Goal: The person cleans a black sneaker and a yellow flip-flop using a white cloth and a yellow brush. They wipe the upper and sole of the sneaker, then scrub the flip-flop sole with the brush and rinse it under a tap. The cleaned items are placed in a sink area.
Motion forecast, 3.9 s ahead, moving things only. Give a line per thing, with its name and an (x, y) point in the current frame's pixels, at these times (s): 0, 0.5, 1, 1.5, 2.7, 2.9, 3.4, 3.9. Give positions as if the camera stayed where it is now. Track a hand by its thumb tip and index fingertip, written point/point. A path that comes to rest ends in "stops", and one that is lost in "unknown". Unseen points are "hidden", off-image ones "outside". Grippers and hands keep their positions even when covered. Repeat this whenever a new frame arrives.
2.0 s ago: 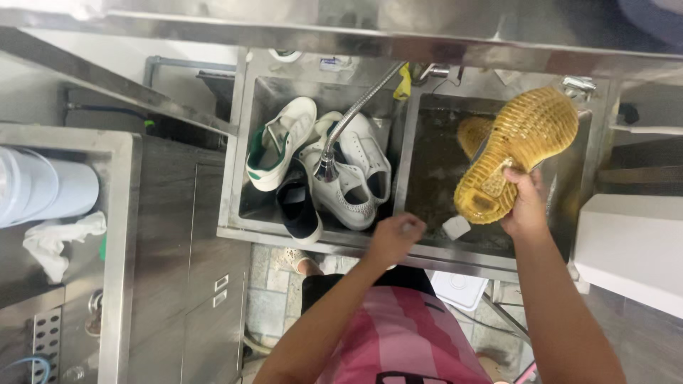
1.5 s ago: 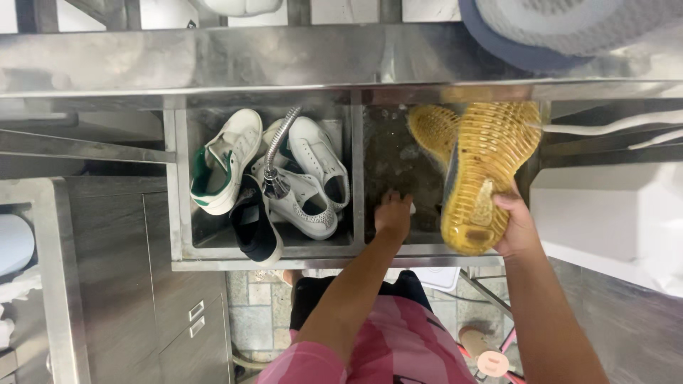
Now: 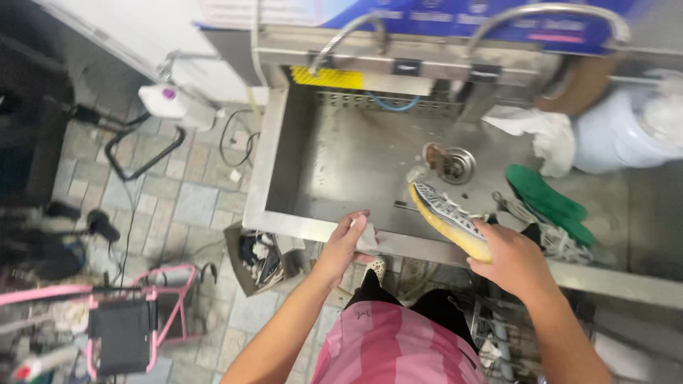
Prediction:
patterned sneaker with yellow sole: (450, 219) (321, 136) (308, 129) (328, 150) (346, 124) (347, 121) (320, 111) (300, 107)
small white sponge: (366, 234) (283, 176) (373, 138) (460, 169) (511, 223) (512, 222) hidden hidden
left hand: (362, 219)/(369, 214) (287, 175)/(274, 167) (355, 149)/(350, 141) (363, 135)/(356, 147) (305, 132)/(333, 125) (307, 132)/(335, 123) (289, 128)/(320, 121) (259, 116)/(290, 114)
right hand: (474, 263)/(476, 222) (344, 156)/(328, 147) (372, 138)/(371, 132) (450, 168)/(459, 157) (508, 215)/(517, 203) (499, 204)/(504, 190) outside outside

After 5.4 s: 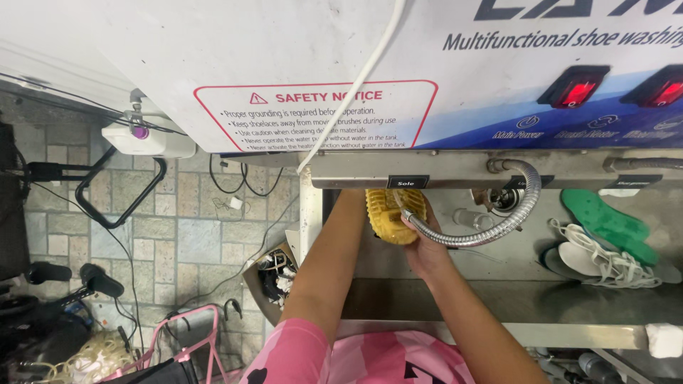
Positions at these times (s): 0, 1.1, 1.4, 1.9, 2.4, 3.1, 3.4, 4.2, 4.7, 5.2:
patterned sneaker with yellow sole: (395, 211) (390, 265) (376, 251) (345, 243) (316, 245) (403, 221) (416, 211) (410, 202) (409, 240) (390, 281)
left hand: (358, 135)/(378, 132) (329, 235)/(353, 202) (316, 246)/(329, 206) (278, 270)/(280, 235) (242, 285)/(246, 248) (335, 188)/(361, 172) (338, 161)/(364, 148) (329, 164)/(357, 150) (339, 228)/(357, 214) (386, 269)/(389, 251)
right hand: (404, 219)/(406, 190) (440, 279)/(416, 254) (429, 250)/(410, 248) (370, 225)/(357, 214) (375, 216)/(365, 206) (462, 230)/(453, 214) (454, 206)/(450, 191) (460, 202)/(451, 188) (480, 247)/(465, 220) (393, 304)/(388, 260)

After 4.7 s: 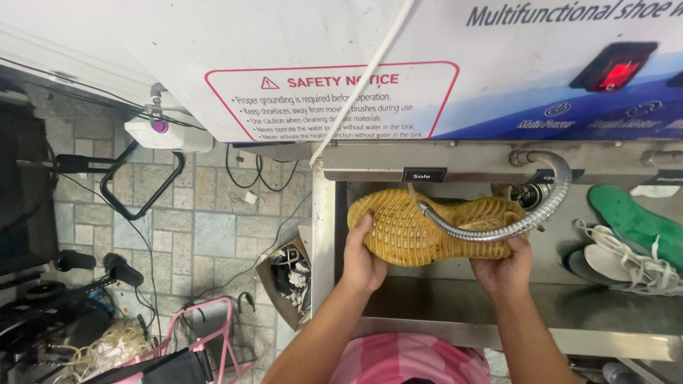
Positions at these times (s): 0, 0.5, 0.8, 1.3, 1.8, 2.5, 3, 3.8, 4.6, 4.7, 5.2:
patterned sneaker with yellow sole: (432, 229) (413, 269) (442, 263) (400, 204) (398, 201) (394, 206) (383, 209) (373, 213) (404, 242) (401, 245) (311, 284)
left hand: (361, 215)/(379, 201) (410, 255)/(413, 237) (406, 311)/(379, 248) (360, 241)/(350, 187) (362, 229)/(351, 187) (361, 248)/(347, 193) (361, 250)/(343, 196) (362, 241)/(341, 191) (362, 295)/(344, 239) (355, 299)/(336, 243) (303, 339)/(258, 301)
right hand: (508, 239)/(492, 212) (414, 295)/(410, 249) (439, 279)/(440, 247) (471, 166)/(437, 150) (470, 158)/(440, 143) (457, 165)/(433, 151) (434, 154)/(416, 148) (421, 168)/(406, 154) (478, 221)/(445, 206) (479, 225)/(443, 211) (551, 150)/(563, 161)

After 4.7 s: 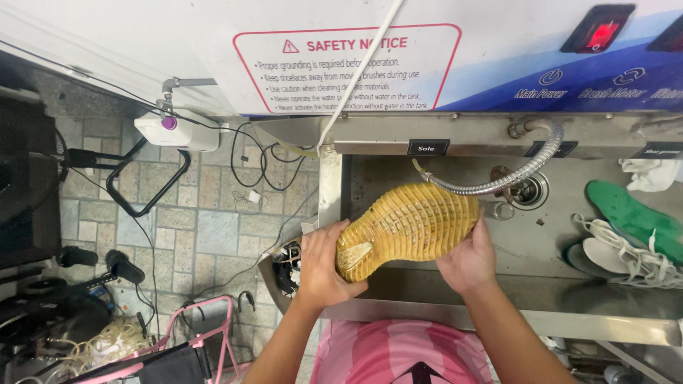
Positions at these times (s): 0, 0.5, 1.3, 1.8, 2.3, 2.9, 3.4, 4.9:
patterned sneaker with yellow sole: (407, 227) (320, 260) (310, 266) (235, 316) (213, 320) (316, 272) (302, 263) (311, 264)
blue spray gun with white tank: hidden hidden hidden outside (368, 368) (481, 335) (472, 320) (456, 309)
left hand: (361, 278)/(345, 222) (310, 314)/(269, 275) (301, 333)/(250, 296) (250, 377)/(185, 363) (242, 371)/(173, 371) (309, 322)/(275, 302) (312, 297)/(263, 277) (319, 288)/(283, 258)
right hand: (480, 210)/(446, 197) (548, 130)/(558, 140) outside outside outside (493, 377)/(484, 362) (485, 359)/(482, 342) (467, 346)/(465, 332)

